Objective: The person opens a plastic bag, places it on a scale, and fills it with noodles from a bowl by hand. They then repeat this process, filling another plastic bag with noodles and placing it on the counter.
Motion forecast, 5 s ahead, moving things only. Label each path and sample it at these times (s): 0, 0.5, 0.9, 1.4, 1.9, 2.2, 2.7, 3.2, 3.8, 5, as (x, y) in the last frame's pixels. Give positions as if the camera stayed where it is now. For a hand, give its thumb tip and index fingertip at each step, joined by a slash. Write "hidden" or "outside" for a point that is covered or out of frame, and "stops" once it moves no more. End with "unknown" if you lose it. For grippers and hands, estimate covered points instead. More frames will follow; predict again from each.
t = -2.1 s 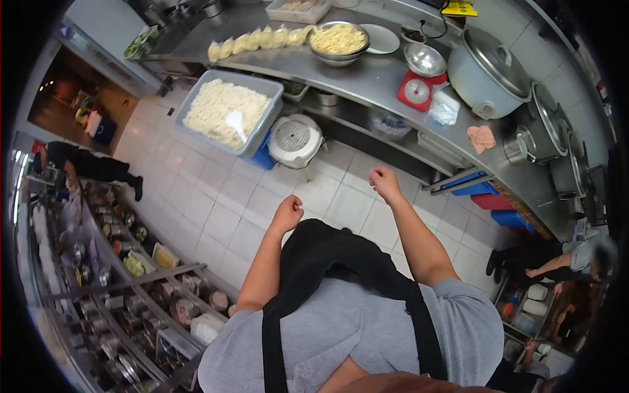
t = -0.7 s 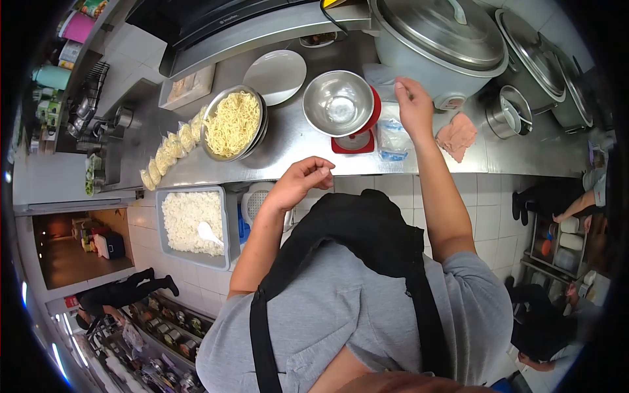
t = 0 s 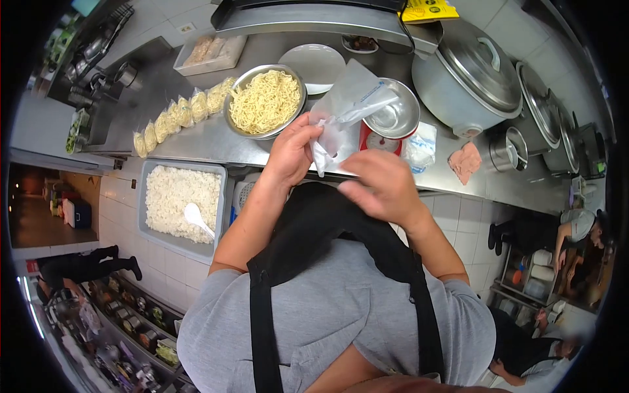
clear plastic bag: (348, 106) (330, 140) (343, 151) (351, 179) (335, 185) (336, 180) (334, 173) (343, 167) (323, 173) (261, 148)
left hand: (319, 129)/(331, 117) (279, 136)/(312, 130) (300, 175)/(315, 162) (306, 163)/(307, 174) (334, 172)/(325, 190) (319, 173)/(312, 183) (324, 169)/(322, 170) (334, 173)/(330, 168) (310, 165)/(306, 162) (252, 128)/(252, 139)
right hand: (346, 188)/(348, 169) (366, 110)/(366, 110) (396, 121)/(391, 126) (410, 147)/(420, 132) (336, 186)/(333, 185) (356, 160)/(344, 165) (343, 160)/(337, 157) (351, 160)/(346, 153) (336, 173)/(331, 169) (302, 134)/(299, 128)

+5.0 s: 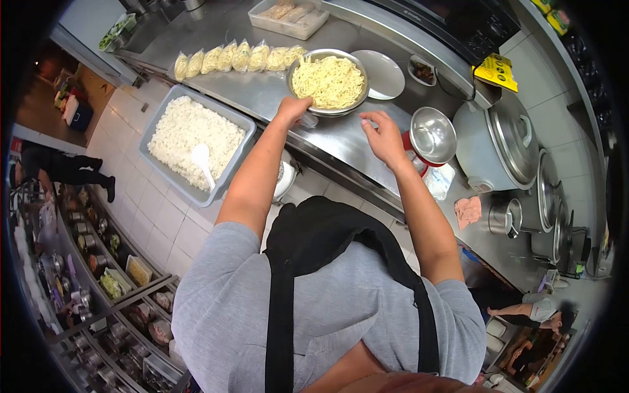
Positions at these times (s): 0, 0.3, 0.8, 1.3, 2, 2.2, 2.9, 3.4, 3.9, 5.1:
clear plastic bag: (308, 120) (316, 133) (339, 153) (341, 155) (337, 153) (338, 153) (335, 150) (320, 151) (292, 154) (300, 152)
large steel bowl of noodles: (327, 83) (340, 95) (359, 114) stops
handful of yellow noodles: hidden hidden hidden (381, 90) (365, 97) (376, 87) (419, 39) (453, 38) (502, 70) (429, 135)
left hand: (310, 98)/(303, 109) (320, 108)/(318, 113) (340, 130)/(337, 135) (343, 134)/(339, 138) (343, 134)/(337, 139) (343, 133)/(336, 139) (345, 125)/(334, 137) (319, 125)/(317, 139) (284, 135)/(289, 143) (292, 134)/(293, 140)
right hand: (364, 122)/(362, 117) (371, 126)/(370, 119) (369, 116)/(369, 104) (396, 71)/(394, 58) (373, 91)/(375, 77) (383, 70)/(386, 54) outside unknown

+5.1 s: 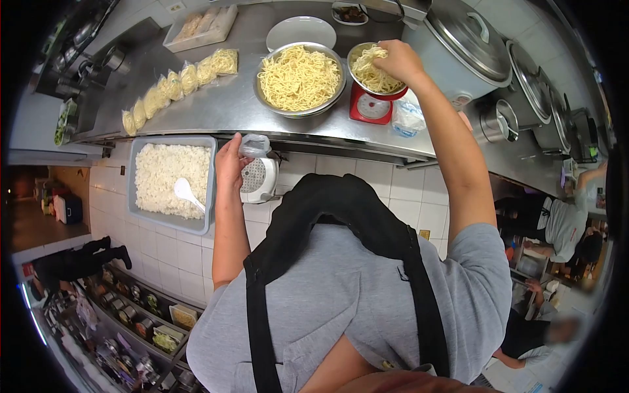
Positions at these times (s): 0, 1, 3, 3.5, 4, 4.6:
clear plastic bag: (255, 146) (265, 143) hidden hidden hidden (330, 131)
right hand: (376, 60)/(379, 45) (393, 60)/(394, 42) unknown

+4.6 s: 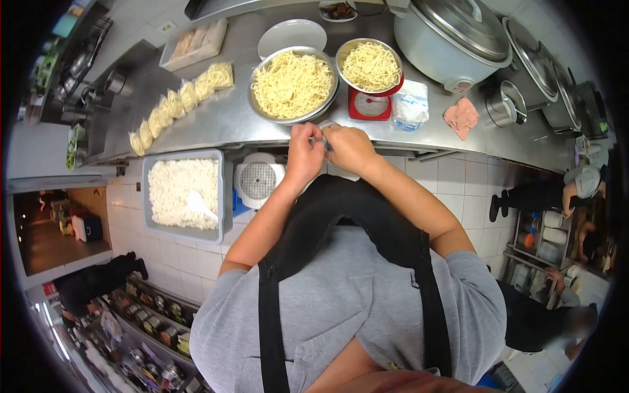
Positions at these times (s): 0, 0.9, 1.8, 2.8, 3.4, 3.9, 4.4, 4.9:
clear plastic bag: (325, 136) (345, 117) (333, 36) (311, 41) (330, 23) (370, 22) (365, 21) (365, 38)
handful of yellow noodles: (371, 67) (371, 67) (357, 69) (356, 69) (365, 55) (371, 56) (368, 51) (372, 62)
left hand: (319, 144)/(323, 135) (326, 123)/(318, 111) (338, 56)/(320, 43) (318, 81)/(294, 49) (314, 26)/(313, 18) (357, 31)/(363, 24) (359, 37)/(362, 27) (365, 55)/(359, 54)
right hand: (330, 150)/(329, 140) (365, 133)/(355, 119) (370, 71)/(363, 56) (363, 72)/(356, 56) (371, 57)/(369, 37) (377, 59)/(371, 36) (363, 52)/(369, 20) (369, 51)/(365, 43)

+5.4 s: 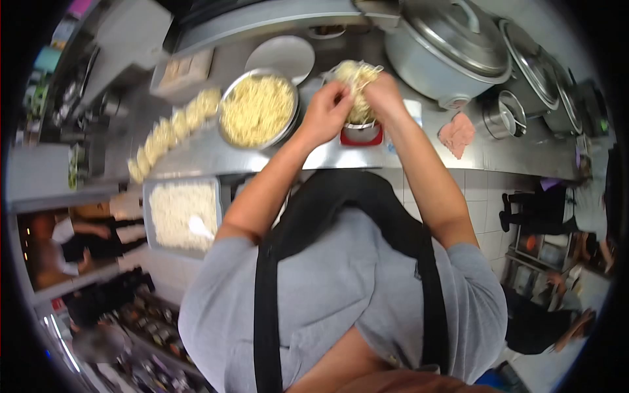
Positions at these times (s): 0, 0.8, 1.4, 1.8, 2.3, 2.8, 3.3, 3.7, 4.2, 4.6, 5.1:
clear plastic bag: (348, 77) (346, 77) (351, 70) (350, 70) (348, 72) (335, 64) (332, 60) (341, 59) (333, 50) (342, 73) (321, 55)
handful of yellow noodles: (358, 88) (353, 91) (355, 79) (353, 76) (352, 70) (343, 68) (345, 64) (341, 59) (335, 53) (342, 76) (322, 61)
left hand: (352, 98)/(349, 97) (349, 80)/(346, 82) (341, 53)/(336, 55) (344, 40)/(338, 42) (354, 33)/(350, 33) (334, 20)/(331, 25) (328, 17)/(325, 20) (343, 24)/(339, 28) (323, 6)/(321, 10) (339, 17)/(337, 23) (296, 15)/(297, 23)
right hand: (357, 84)/(349, 80) (360, 80)/(360, 77) (355, 83)/(357, 62) (347, 88)/(364, 59) (357, 60)/(354, 49) (344, 79)/(362, 45) (351, 51)/(346, 55) (341, 57)/(341, 55) (340, 71)/(343, 64) (335, 46)/(334, 50) (350, 50)/(333, 36)

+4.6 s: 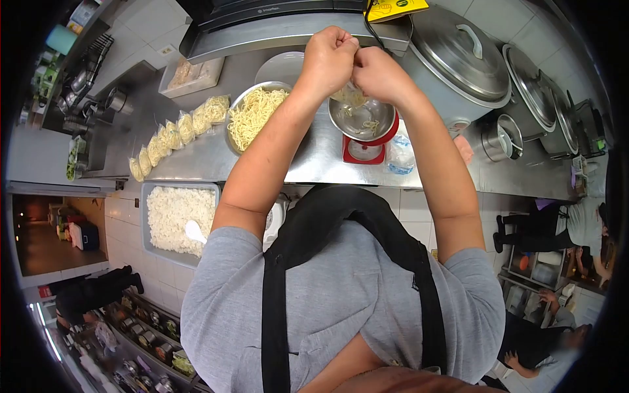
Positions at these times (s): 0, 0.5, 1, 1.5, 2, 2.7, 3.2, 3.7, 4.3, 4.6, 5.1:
clear plastic bag: (350, 92) (332, 74) (315, 134) (319, 159) (321, 159) (318, 161) (318, 161) (318, 161) (318, 161) (317, 160) (322, 152)
handful of yellow noodles: (350, 95) (332, 79) (314, 140) (319, 159) (319, 161) (316, 162) (316, 162) (316, 162) (316, 162) (317, 160) (322, 154)
left hand: (356, 40)/(353, 44) (317, 34)/(317, 42) (287, 101)/(284, 106) (297, 156)/(298, 152) (306, 145)/(303, 138) (339, 110)/(334, 109) (338, 102)/(333, 103) (331, 107)/(328, 106) (272, 154)/(272, 154) (284, 177)/(285, 155) (298, 159)/(298, 158)
right hand: (350, 67)/(348, 70) (365, 72)/(350, 58) (339, 131)/(329, 127) (326, 173)/(320, 172) (350, 107)/(352, 104) (352, 124)/(352, 122) (349, 130)/(359, 133) (380, 65)/(383, 85) (287, 152)/(294, 150) (311, 154)/(309, 150) (329, 154)/(333, 153)

